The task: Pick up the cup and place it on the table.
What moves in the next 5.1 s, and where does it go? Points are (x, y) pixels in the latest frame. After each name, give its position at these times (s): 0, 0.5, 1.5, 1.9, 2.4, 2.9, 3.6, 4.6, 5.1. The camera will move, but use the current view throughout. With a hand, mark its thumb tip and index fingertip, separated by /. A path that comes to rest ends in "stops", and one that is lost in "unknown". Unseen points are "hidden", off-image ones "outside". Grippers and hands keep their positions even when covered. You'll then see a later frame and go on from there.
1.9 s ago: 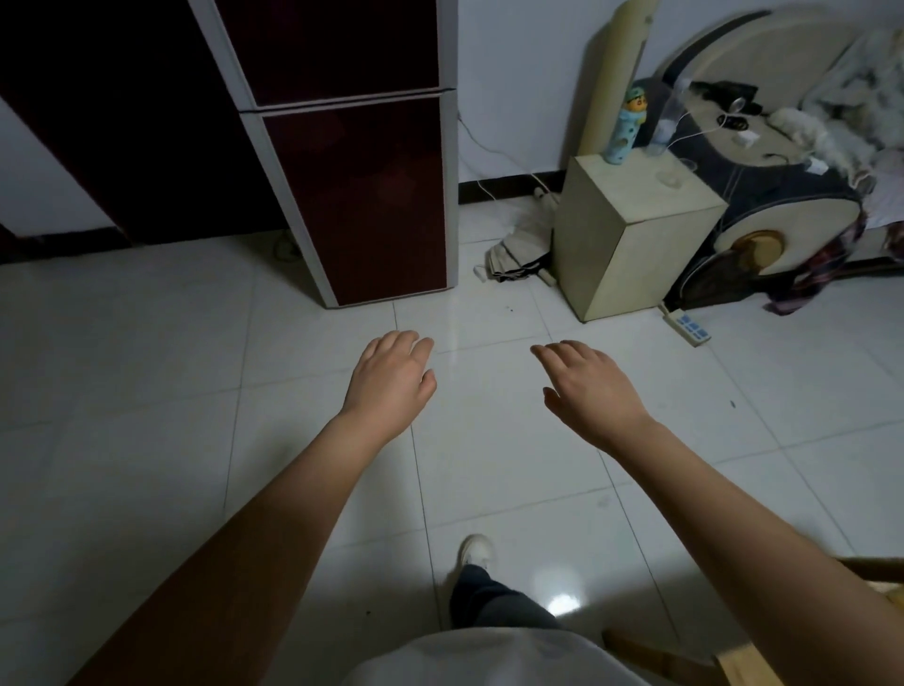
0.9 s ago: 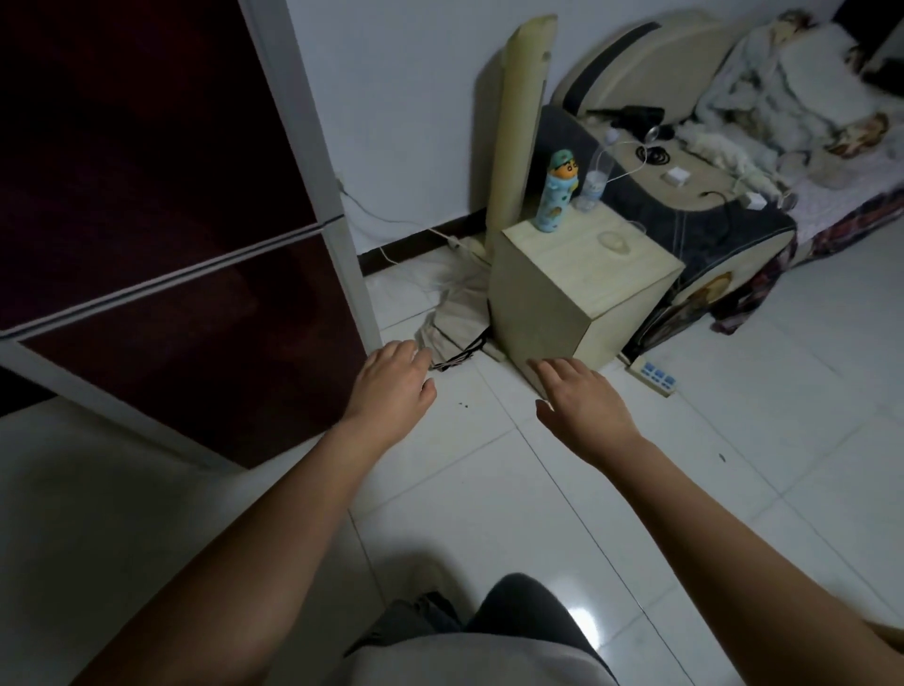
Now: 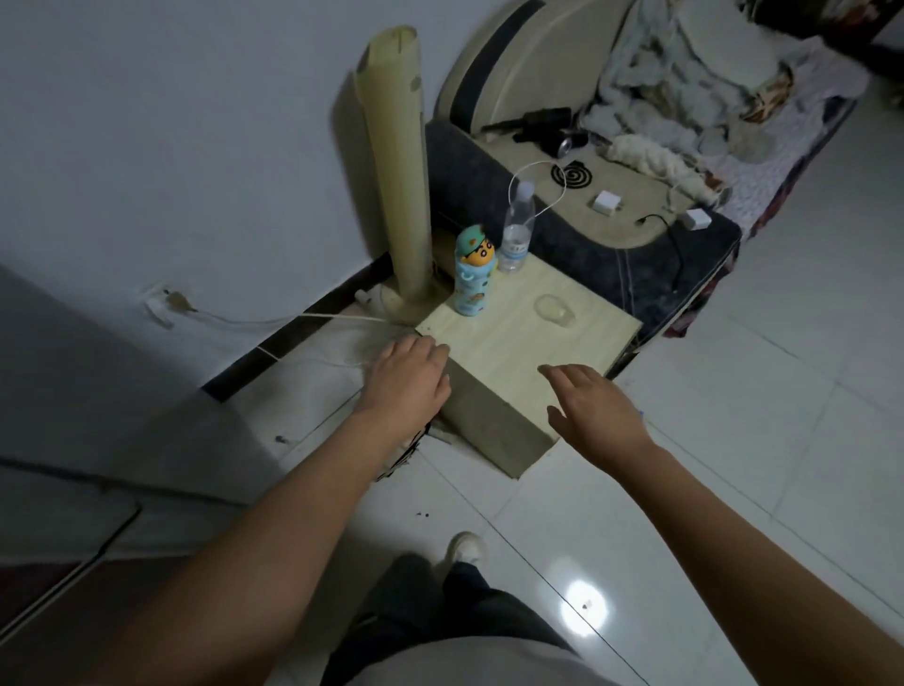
clear plastic cup: (557, 310) (557, 310) (572, 310) (571, 308) (589, 304) (649, 334) outside outside hidden
left hand: (443, 373)/(441, 350) (500, 319)/(501, 310) (528, 334)/(537, 317) (512, 354)/(520, 337) (533, 336)/(538, 323) (596, 329)/(603, 338) (834, 631)/(825, 672) outside outside
right hand: (555, 405)/(542, 362) (603, 347)/(610, 317) (559, 321)/(592, 303) (554, 312)/(585, 297) (571, 310)/(602, 295) (621, 337)/(664, 323) outside outside unknown

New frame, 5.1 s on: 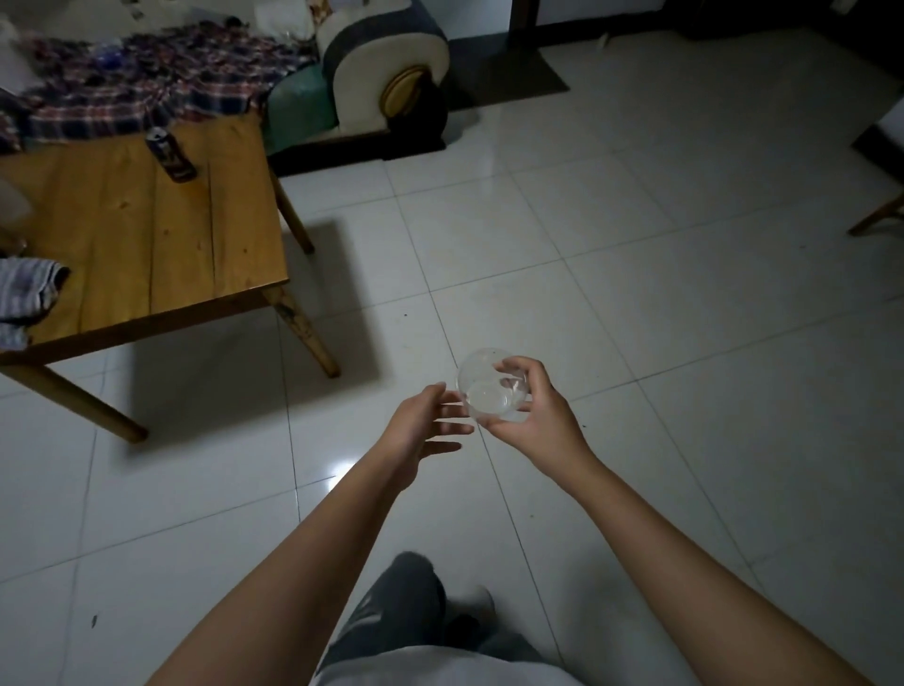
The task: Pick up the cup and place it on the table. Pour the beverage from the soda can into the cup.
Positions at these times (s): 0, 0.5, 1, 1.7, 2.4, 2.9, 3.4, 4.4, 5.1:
clear plastic cup: (493, 383) (442, 221) (414, 114) (378, 35) (251, 24) (194, 78) (178, 123) (194, 186) (196, 189)
left hand: (440, 386)/(467, 402) (403, 235)/(423, 248) (386, 134)/(403, 145) (358, 57)/(375, 64) (240, 46)/(254, 47) (194, 101)/(205, 102) (180, 133)/(185, 134) (200, 192)/(193, 187) (215, 179)/(191, 199)
right hand: (474, 415)/(499, 363) (431, 245)/(447, 206) (402, 130)/(419, 103) (380, 48)/(377, 24) (259, 35)/(246, 15) (209, 81)/(183, 75) (194, 121)/(165, 123) (215, 179)/(181, 184) (195, 157)/(171, 150)

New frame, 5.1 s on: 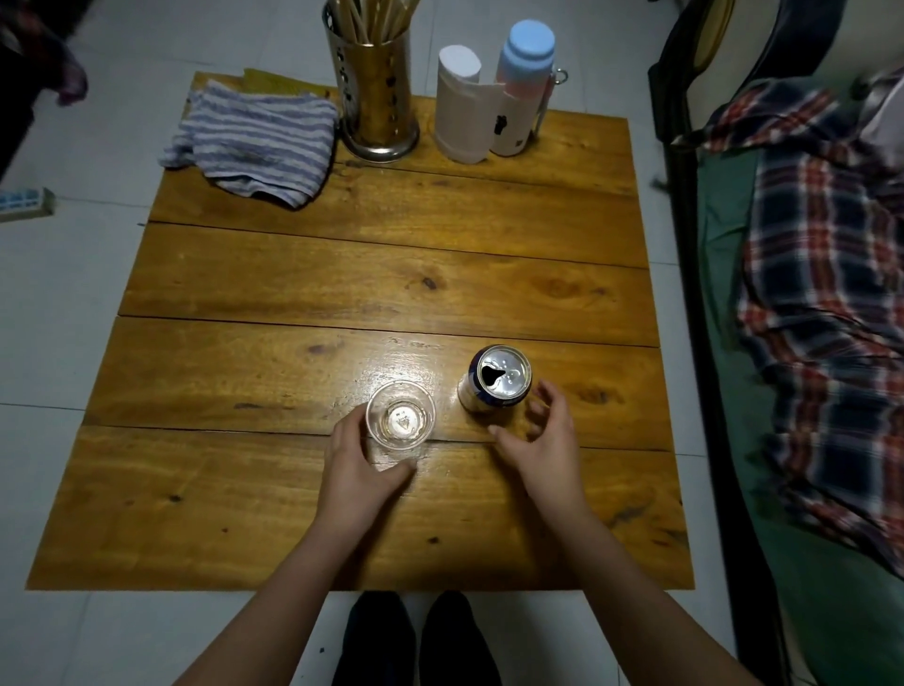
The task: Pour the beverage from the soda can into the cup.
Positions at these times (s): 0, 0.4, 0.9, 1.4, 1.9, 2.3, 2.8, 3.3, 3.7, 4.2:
clear plastic cup: (401, 417) (405, 412) (409, 369) (431, 323) (473, 336) (483, 323) (480, 297) (455, 281) (438, 262) (431, 261)
blue soda can: (496, 380) (497, 378) (526, 344) (737, 202) outside outside outside hidden hidden hidden
left hand: (416, 463)/(374, 404) (437, 440)/(396, 389) (435, 402)/(398, 343) (475, 386)/(427, 254) (531, 415)/(438, 212) (547, 399)/(440, 192) (548, 390)/(427, 148) (522, 368)/(393, 138) (508, 359)/(374, 131) (505, 355)/(367, 113)
right hand: (487, 430)/(532, 379) (466, 404)/(512, 350) (491, 381)/(543, 310) (649, 298)/(795, 80) unknown

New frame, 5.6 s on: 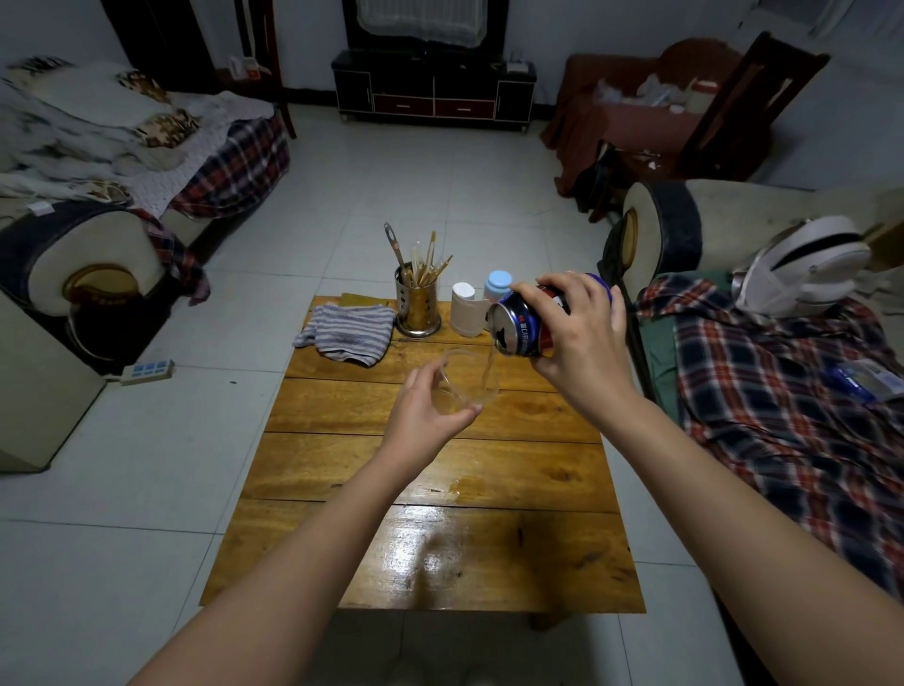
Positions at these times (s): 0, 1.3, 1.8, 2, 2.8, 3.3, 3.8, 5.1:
clear plastic cup: (463, 382) (463, 387) (461, 388) (461, 388) (457, 394) (451, 401) (447, 424) (443, 438)
blue soda can: (540, 318) (538, 317) (535, 318) (533, 319) (516, 343) (534, 374) (534, 413) (521, 410)
left hand: (483, 402)/(448, 352) (482, 405)/(450, 353) (481, 406)/(449, 355) (482, 407)/(450, 355) (477, 404)/(448, 360) (471, 409)/(442, 376) (463, 434)/(439, 407) (425, 445)/(414, 433)
right hand: (535, 352)/(522, 284) (531, 354)/(513, 287) (530, 354)/(510, 287) (529, 356)/(509, 290) (513, 371)/(512, 307) (513, 398)/(537, 346) (512, 422)/(544, 389) (499, 423)/(532, 386)

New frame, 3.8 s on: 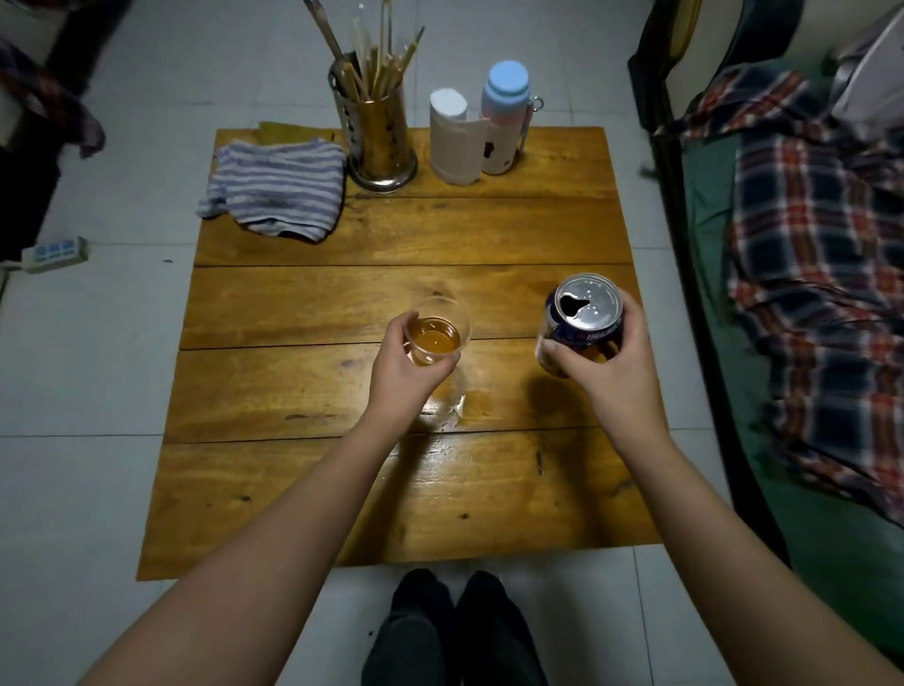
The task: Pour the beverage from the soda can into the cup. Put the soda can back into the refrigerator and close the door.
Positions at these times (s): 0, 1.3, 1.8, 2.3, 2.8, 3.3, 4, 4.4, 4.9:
blue soda can: (581, 325) (562, 327) (481, 369) (175, 680) outside hidden hidden hidden hidden
left hand: (460, 354)/(420, 311) (405, 366)/(388, 347) (374, 372)/(429, 395) (149, 637)/(242, 592) outside unknown
right hand: (544, 344)/(599, 282) (524, 354)/(581, 280) (435, 432)/(494, 288) outside/(116, 580) unknown

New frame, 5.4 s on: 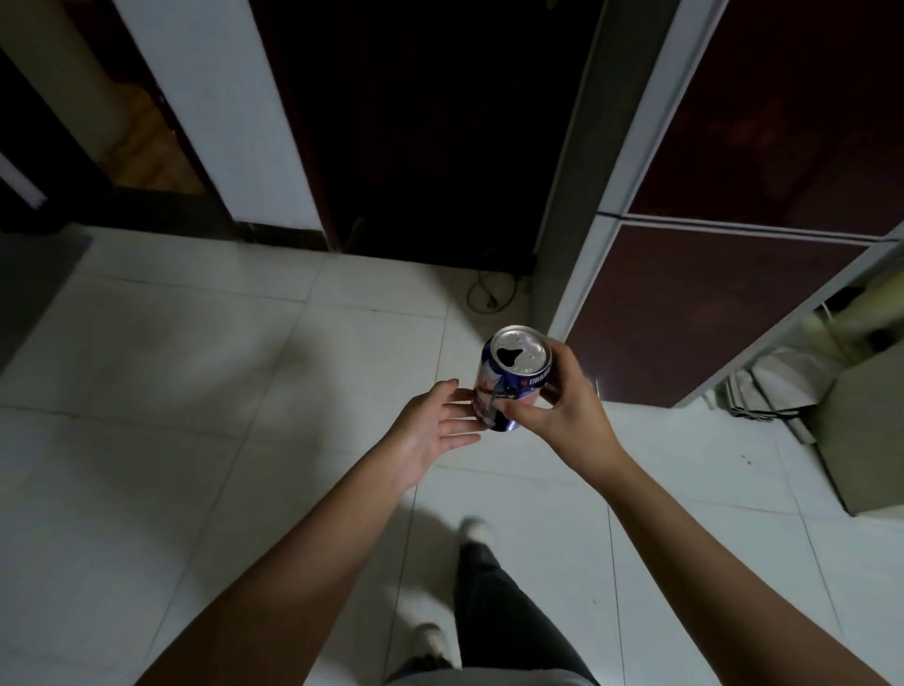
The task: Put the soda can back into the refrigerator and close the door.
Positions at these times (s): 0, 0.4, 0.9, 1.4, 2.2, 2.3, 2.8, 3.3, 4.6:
blue soda can: (511, 376) (492, 222) (509, 140) (550, 127) (635, 150) (636, 152) (633, 160) (637, 176) (730, 297)
dark red upper refrigerator door: (784, 113) (784, 113) (784, 113) (784, 113) (859, 112) (858, 116) (849, 117) (853, 106) outside
left hand: (457, 384)/(479, 400) (454, 245)/(470, 257) (479, 169)/(491, 176) (529, 151)/(534, 160) (621, 158)/(617, 158) (631, 152)/(620, 159) (642, 141)/(626, 154) (641, 143)/(627, 152) (710, 258)/(722, 254)
right hand: (495, 408)/(521, 341) (477, 242)/(501, 198) (493, 157)/(521, 120) (529, 137)/(570, 114) (610, 154)/(666, 141) (612, 157)/(667, 144) (609, 162)/(665, 155) (611, 178)/(672, 168) (697, 299)/(776, 289)

